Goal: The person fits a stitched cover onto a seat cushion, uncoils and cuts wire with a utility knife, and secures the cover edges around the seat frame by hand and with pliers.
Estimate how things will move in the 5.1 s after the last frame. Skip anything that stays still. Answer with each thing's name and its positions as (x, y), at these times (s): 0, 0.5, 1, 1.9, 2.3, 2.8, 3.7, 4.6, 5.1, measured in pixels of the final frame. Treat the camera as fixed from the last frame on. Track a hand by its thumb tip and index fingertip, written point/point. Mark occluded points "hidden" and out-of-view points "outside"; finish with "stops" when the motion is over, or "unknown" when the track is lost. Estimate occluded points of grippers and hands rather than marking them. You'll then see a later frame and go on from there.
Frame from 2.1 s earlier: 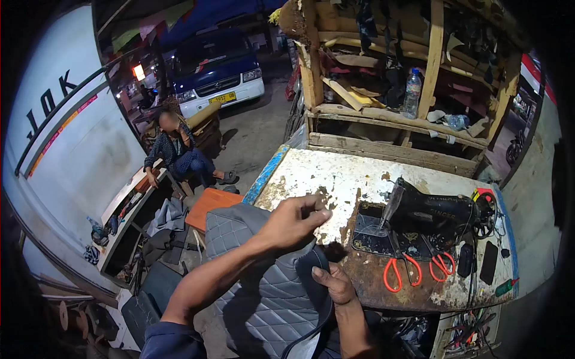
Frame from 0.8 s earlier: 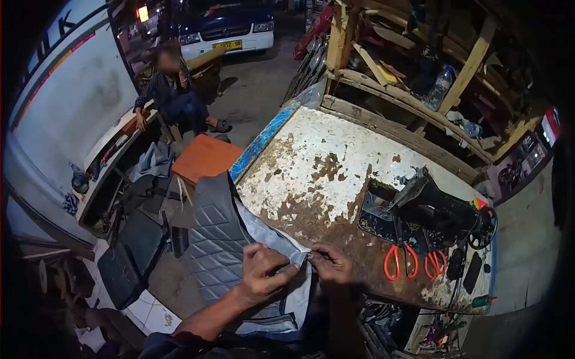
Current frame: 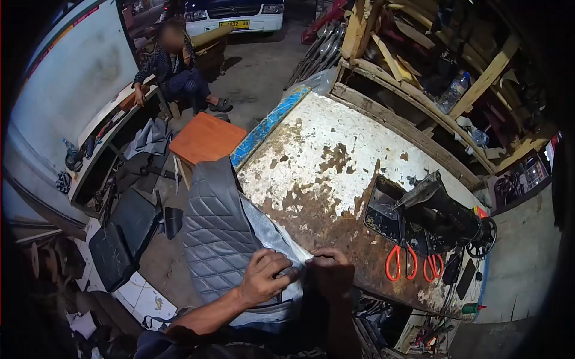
gray quilted seat cover: (232, 247) (233, 246) (240, 255) (254, 271) (246, 270) (258, 275) (277, 275) (277, 278) (239, 252)
left hand: (288, 279)/(295, 273) (300, 271)/(298, 257) (290, 232)/(290, 229) (315, 224)/(309, 215) (267, 277)/(298, 244) (288, 254)/(282, 241) (304, 262)/(307, 249) (304, 254)/(295, 246) (181, 152)/(207, 128)
right hand: (312, 264)/(309, 261) (307, 257)/(309, 245) (308, 243)/(305, 243) (276, 267)/(314, 245) (270, 281)/(299, 267) (306, 254)/(301, 242) (319, 244)/(304, 239) (312, 242)/(302, 231) (313, 264)/(316, 249)

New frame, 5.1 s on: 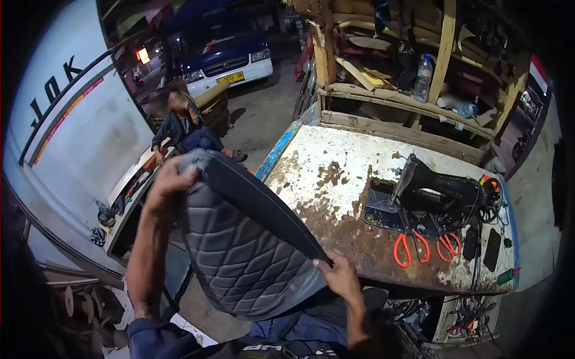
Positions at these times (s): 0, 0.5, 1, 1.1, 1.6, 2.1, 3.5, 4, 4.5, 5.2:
gray quilted seat cover: (244, 244) (207, 286) (232, 254) (230, 247) (153, 304) (72, 328) (148, 286) (150, 284) (145, 283) (156, 286)
left hand: (195, 170)/(209, 161) (85, 198)/(98, 195) (123, 174)/(131, 167) (133, 173)/(139, 170) (92, 308)/(106, 308) unknown
right hand: (318, 260)/(320, 248) (312, 271)/(297, 270) (331, 262)/(317, 262) (327, 260)/(312, 261) (244, 293)/(226, 282) (78, 311)/(85, 313) (161, 286)/(171, 288) (162, 276)/(165, 276) (159, 255)/(162, 257) (171, 259)/(176, 262)

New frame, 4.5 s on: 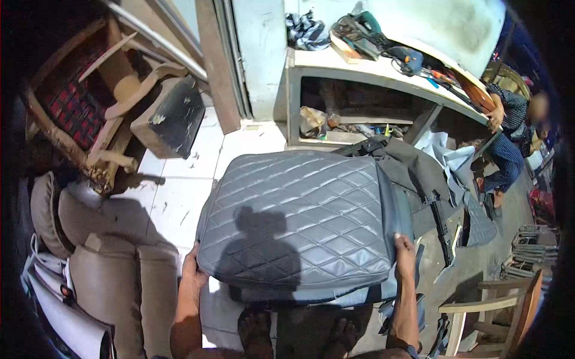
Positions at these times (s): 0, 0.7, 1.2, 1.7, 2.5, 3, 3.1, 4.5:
gray quilted seat cover: (296, 222) (302, 240) (299, 237) (300, 234) (295, 230) (296, 231) (298, 230) (296, 316)
left hand: (197, 243)/(207, 241) (232, 297)/(233, 291) (229, 291)/(233, 288) (198, 245)/(196, 245) (229, 167)/(229, 176) (225, 203)/(215, 209) (227, 201)/(214, 207) (192, 148)/(215, 135)
right hand: (397, 233)/(393, 238) (391, 252)/(388, 265) (384, 249)/(380, 262) (402, 235)/(402, 238) (358, 155)/(361, 169) (356, 206)/(378, 196) (359, 200)/(378, 197) (471, 190)/(453, 178)

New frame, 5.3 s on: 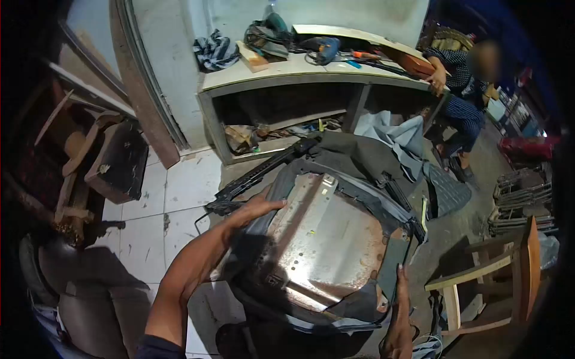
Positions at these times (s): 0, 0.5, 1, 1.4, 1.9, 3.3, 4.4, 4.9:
gray quilted seat cover: (310, 316) (294, 326) (297, 326) (294, 319) (282, 320) (304, 315) (308, 250) (311, 243)
dark seat cushion with metal base: (323, 244) (321, 251) (318, 254) (318, 250) (321, 250) (320, 245) (311, 250) (313, 244)
left hand: (287, 203)/(275, 186) (298, 162)/(287, 159) (306, 167)/(300, 169) (312, 162)/(309, 158) (246, 223)/(242, 217) (290, 317)/(298, 311) (243, 270)/(238, 255) unknown
right hand: (400, 264)/(400, 261) (402, 258)/(402, 259) (398, 225)/(400, 229) (406, 227)/(405, 231) (401, 257)/(406, 252) (370, 323)/(375, 320) (380, 312)/(383, 307) unknown

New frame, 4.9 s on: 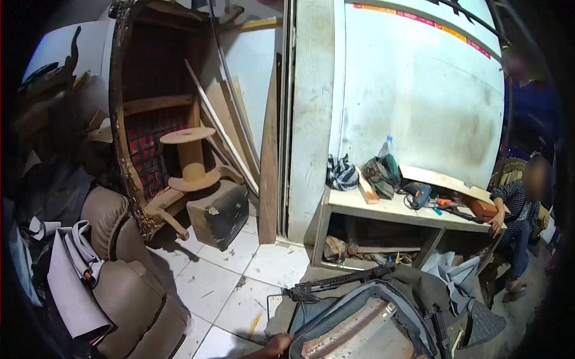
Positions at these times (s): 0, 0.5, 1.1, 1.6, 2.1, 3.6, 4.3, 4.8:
gray quilted seat cover: (357, 345) (360, 343) (373, 352) stops
dark seat cushion with metal base: (358, 346) (360, 343) (371, 350) stops

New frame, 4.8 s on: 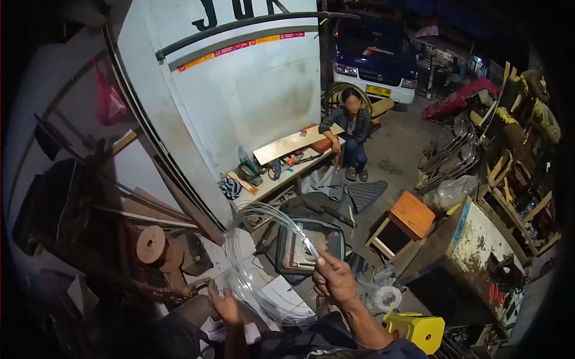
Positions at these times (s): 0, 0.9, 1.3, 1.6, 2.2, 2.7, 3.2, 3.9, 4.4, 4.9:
coil of silver wire: (274, 265) (409, 285) (454, 251) (456, 256) (416, 273) (403, 264) (396, 257) (411, 251) (404, 257) (404, 258)
left hand: (226, 286)/(218, 279) (373, 284)/(370, 283) (404, 278)/(406, 283) (406, 278)/(411, 279) (342, 275)/(351, 274) (303, 301)/(316, 294) (292, 289)/(276, 277) (299, 290)/(288, 282) (301, 290)/(294, 287) (305, 291)/(297, 287)
right hand: (320, 259)/(309, 249) (393, 290)/(391, 285) (407, 294)/(408, 284) (406, 293)/(409, 284) (385, 312)/(383, 299) (392, 275)/(390, 264) (395, 257)/(387, 249) (450, 257)/(437, 239) (442, 259)/(437, 245) (450, 259)/(442, 244)

